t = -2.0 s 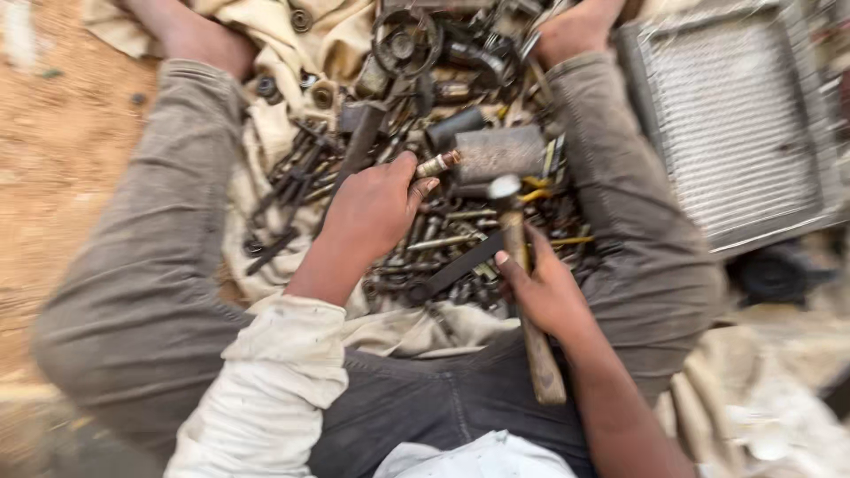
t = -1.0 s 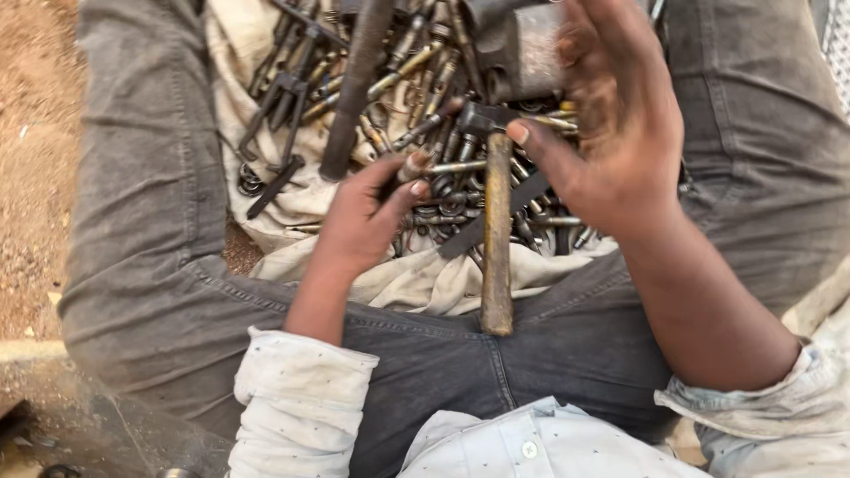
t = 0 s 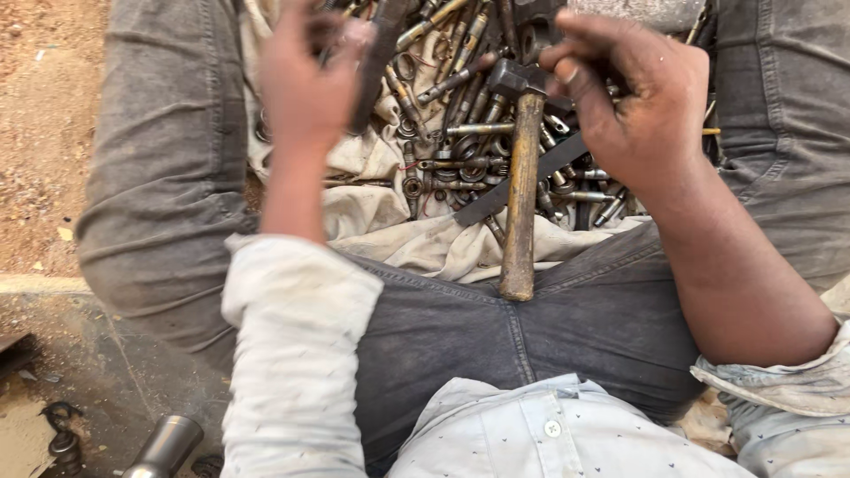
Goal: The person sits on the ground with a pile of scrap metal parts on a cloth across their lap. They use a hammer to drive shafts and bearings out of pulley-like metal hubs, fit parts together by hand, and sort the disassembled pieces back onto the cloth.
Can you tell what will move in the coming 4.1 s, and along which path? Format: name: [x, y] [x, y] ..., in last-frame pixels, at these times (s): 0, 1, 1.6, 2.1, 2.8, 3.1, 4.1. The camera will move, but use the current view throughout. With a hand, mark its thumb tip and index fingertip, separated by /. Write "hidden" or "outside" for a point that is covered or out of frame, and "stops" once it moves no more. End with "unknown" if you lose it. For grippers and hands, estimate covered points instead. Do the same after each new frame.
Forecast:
dark steel pipe: [376, 60] [392, 101] [372, 119] [371, 92] [356, 105] [364, 109] [363, 118]
metal spindle with rusty bearing head: hidden hidden hidden [686, 105] [702, 95] [494, 140] [401, 85]
left hand: [376, 34]/outside [418, 99]/[409, 73] [379, 90]/[356, 86] [378, 69]/[357, 51] [425, 114]/[410, 77] [434, 119]/[417, 84] [435, 121]/[419, 85]
right hand: [560, 64]/[569, 32] [564, 111]/[577, 63] [621, 86]/[644, 40] [677, 118]/[682, 102] [666, 110]/[711, 56] [531, 161]/[545, 122] [506, 111]/[541, 26]

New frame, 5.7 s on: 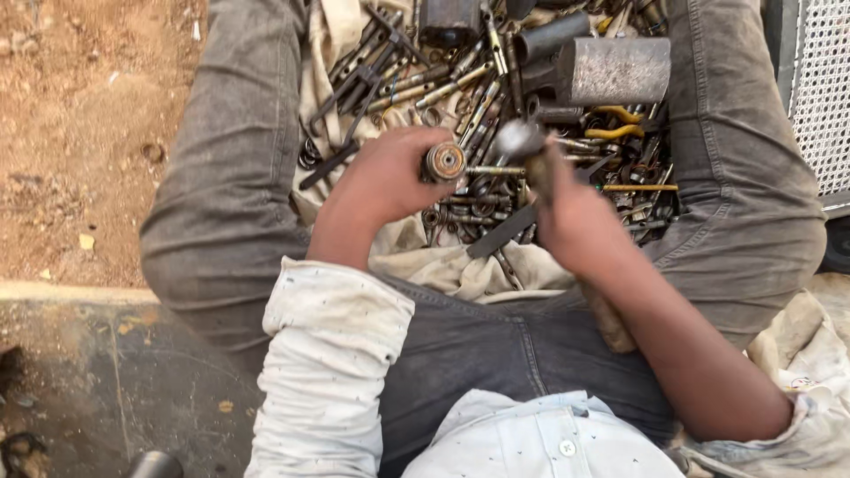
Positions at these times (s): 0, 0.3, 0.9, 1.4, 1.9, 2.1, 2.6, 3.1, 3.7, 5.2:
wooden-handled hammer: [558, 215] [540, 239] stops
dark steel pipe: [433, 167] [442, 169] [438, 150] [432, 165] [423, 162] [419, 163] [423, 169] [413, 157] [422, 140] [426, 148]
metal spindle with rusty bearing head: [446, 161] [458, 162] [456, 134] [453, 157] [444, 168] [438, 172] [428, 166] [416, 152] [427, 132] [431, 143]
motor rotor with grey disc and shaft: hidden hidden hidden hidden hidden hidden hidden hidden [606, 61] [493, 99]
left hand: [450, 181]/[452, 135] [436, 189]/[447, 135] outside [418, 258]/[404, 236] [382, 96]/[357, 55] [386, 95]/[361, 68] [437, 120]/[439, 103] [464, 216]/[444, 154] [394, 154]/[458, 102] [406, 151]/[460, 90]
right hand: [532, 201]/[556, 133] [451, 203]/[472, 129] [436, 162]/[460, 95] [437, 190]/[455, 125] [437, 199]/[453, 141] [440, 202]/[447, 150] [438, 195]/[442, 150] outside [676, 28]/[625, 34] [572, 67]/[536, 69]

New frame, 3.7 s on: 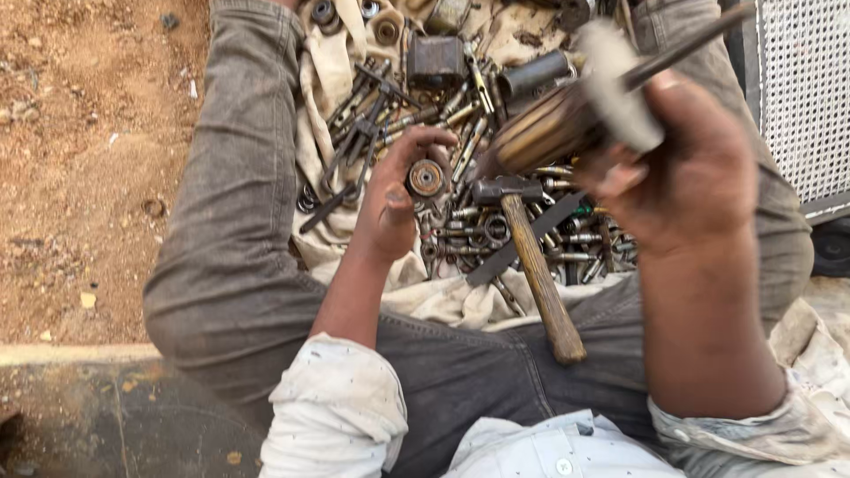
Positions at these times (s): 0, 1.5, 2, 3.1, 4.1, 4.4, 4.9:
dark steel pipe: [421, 186] [424, 193] hidden hidden [414, 206] [414, 207] hidden
motor rotor with grey disc and shaft: [591, 106] [489, 149] [473, 156] [378, 167] [338, 181] [344, 181] [403, 169]
left hand: [397, 205]/[452, 144] [407, 201]/[452, 133] [481, 189]/[475, 162] [454, 194]/[429, 163] [413, 176]/[393, 151] [424, 179]/[410, 151] [447, 170]/[430, 137]
right hand: [654, 75]/[607, 82] [562, 119]/[527, 120] [534, 125]/[503, 139] [402, 220]/[407, 184] [398, 222]/[405, 177] [397, 222]/[403, 178] [481, 225]/[505, 169]

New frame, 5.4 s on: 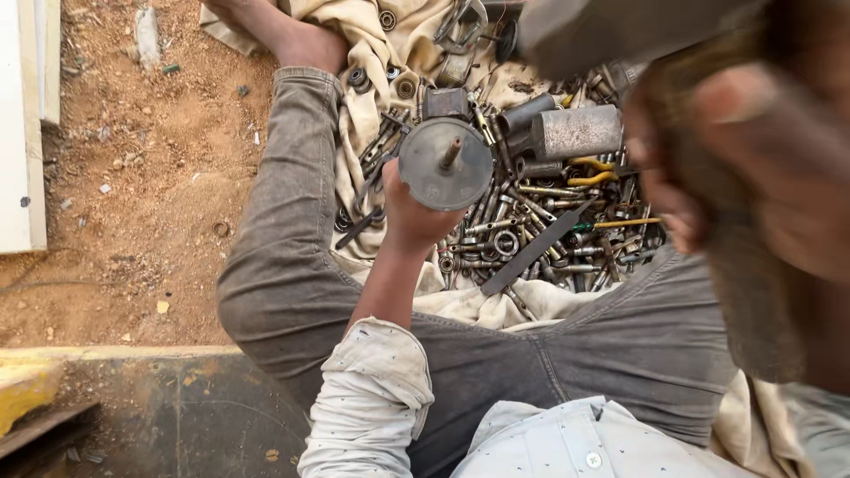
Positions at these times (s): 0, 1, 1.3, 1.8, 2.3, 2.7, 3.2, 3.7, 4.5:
wooden-handled hammer: [724, 159] outside [822, 148] outside [799, 154] [553, 264] [521, 257] stops
dark steel pipe: hidden hidden hidden hidden hidden hidden [449, 213] [604, 129] [445, 202]
motor rotor with grey disc and shaft: [444, 165] [454, 160] [456, 157] [460, 162] [456, 168] [375, 168] [329, 179] [317, 180] [337, 167]
left hand: [475, 174]/[457, 144] [484, 171]/[472, 142] [486, 166]/[471, 136] [489, 176]/[476, 145] [473, 175]/[463, 149] [429, 170]/[424, 162] [337, 165]/[345, 166] [311, 158]/[328, 169] [363, 151]/[353, 156]
right hand: [695, 92]/[632, 129] [637, 116]/[620, 92] [701, 86]/[675, 66] [739, 66]/[694, 40] [765, 89]/[711, 63] [517, 239]/[531, 180] [441, 235]/[440, 199] [600, 141]/[634, 104] [430, 220]/[442, 189]

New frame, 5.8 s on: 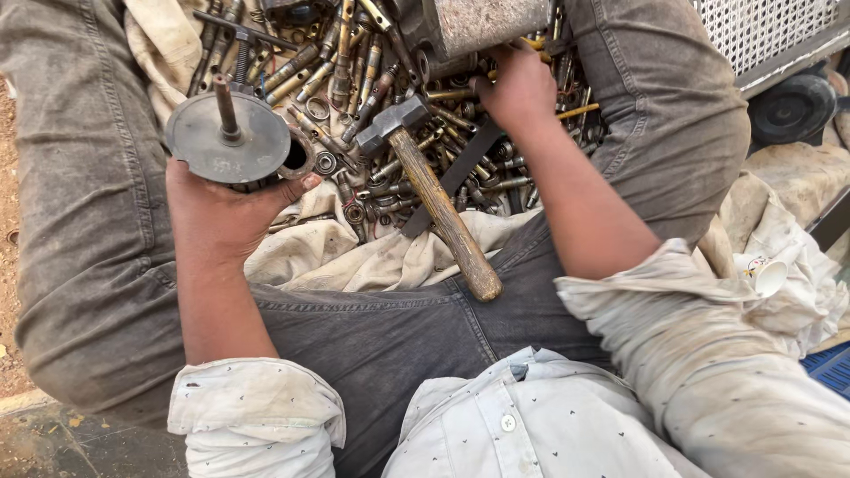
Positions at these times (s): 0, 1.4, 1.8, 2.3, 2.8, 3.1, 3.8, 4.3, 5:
wooden-handled hammer: [432, 193] [432, 193] [440, 187] [419, 214] [454, 171] [441, 210] [484, 172] [452, 208] [442, 210]
dark steel pipe: [291, 155] [315, 148] [289, 140] [292, 130] [297, 124] [302, 125] [311, 128] [305, 137] [321, 148]
motor rotor with grey disc and shaft: [230, 139] [255, 114] [225, 111] [227, 103] [234, 97] [237, 97] [249, 104] [242, 114] [262, 117]
metal spindle with brass bearing head: hidden [329, 133] [301, 126] [307, 117] [308, 107] [315, 109] [322, 113] [315, 124] [333, 135]
left hand: [312, 178]/[253, 123] [323, 170]/[270, 105] [308, 163]/[256, 96] [306, 149]/[245, 84] [309, 148]/[249, 85] [317, 152]/[267, 89] [322, 152]/[262, 87] [319, 162]/[276, 105] [323, 172]/[279, 102]
right hand: [477, 80]/[487, 45] [389, 84]/[387, 27] [404, 173]/[407, 99] [362, 195]/[364, 88] [388, 147]/[403, 87] [434, 161]/[416, 14] [429, 166]/[435, 106] [393, 188]/[386, 126] [381, 189]/[378, 116]

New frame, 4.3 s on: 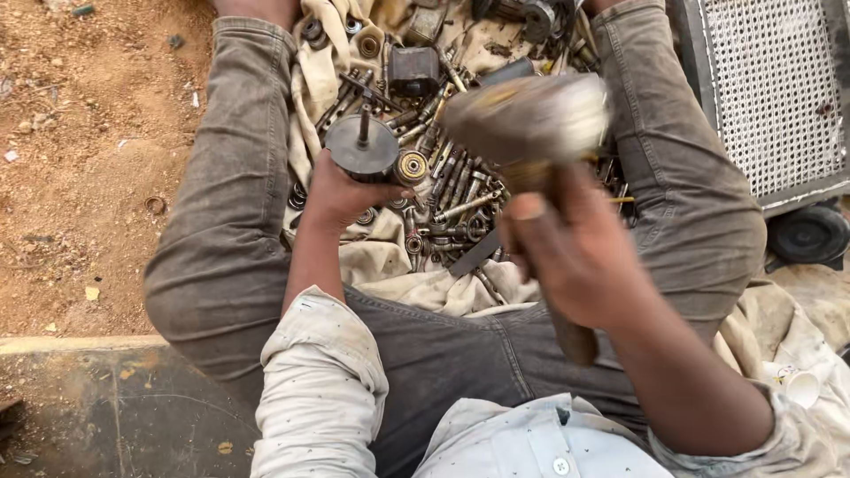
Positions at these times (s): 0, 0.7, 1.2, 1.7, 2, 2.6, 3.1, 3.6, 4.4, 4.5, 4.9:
wooden-handled hammer: [545, 206] [507, 242] [506, 242] [506, 242] [506, 242] [509, 257] outside outside [698, 190] [843, 138] [645, 214]
dark steel pipe: [401, 174] [413, 183] [396, 184] [414, 190] hidden hidden hidden hidden hidden hidden hidden
motor rotor with grey disc and shaft: [361, 147] [377, 151] [299, 130] [335, 141] [362, 158] [413, 172] [422, 153] [415, 145] [416, 155] [405, 143] [403, 154]
metal spindle with brass bearing head: [412, 166] [425, 175] [418, 182] [427, 188] hidden hidden hidden hidden hidden hidden hidden
left hand: [407, 194]/[386, 147] [410, 201]/[390, 145] [371, 166]/[354, 128] [407, 160]/[395, 150] [425, 175]/[409, 158] [449, 191]/[419, 142] [448, 171]/[439, 133] [454, 169]/[441, 127] [439, 163]/[437, 126] [432, 160]/[430, 124] [435, 171]/[421, 130]
right hand: [497, 192]/[491, 158] [455, 223]/[466, 165] [408, 211]/[422, 165] [396, 199]/[404, 166] [393, 197]/[401, 157] [479, 237]/[492, 181] [712, 149]/[601, 170] [802, 145]/[651, 123] [672, 118]/[608, 130] [748, 59]/[641, 159] [669, 191]/[602, 114]

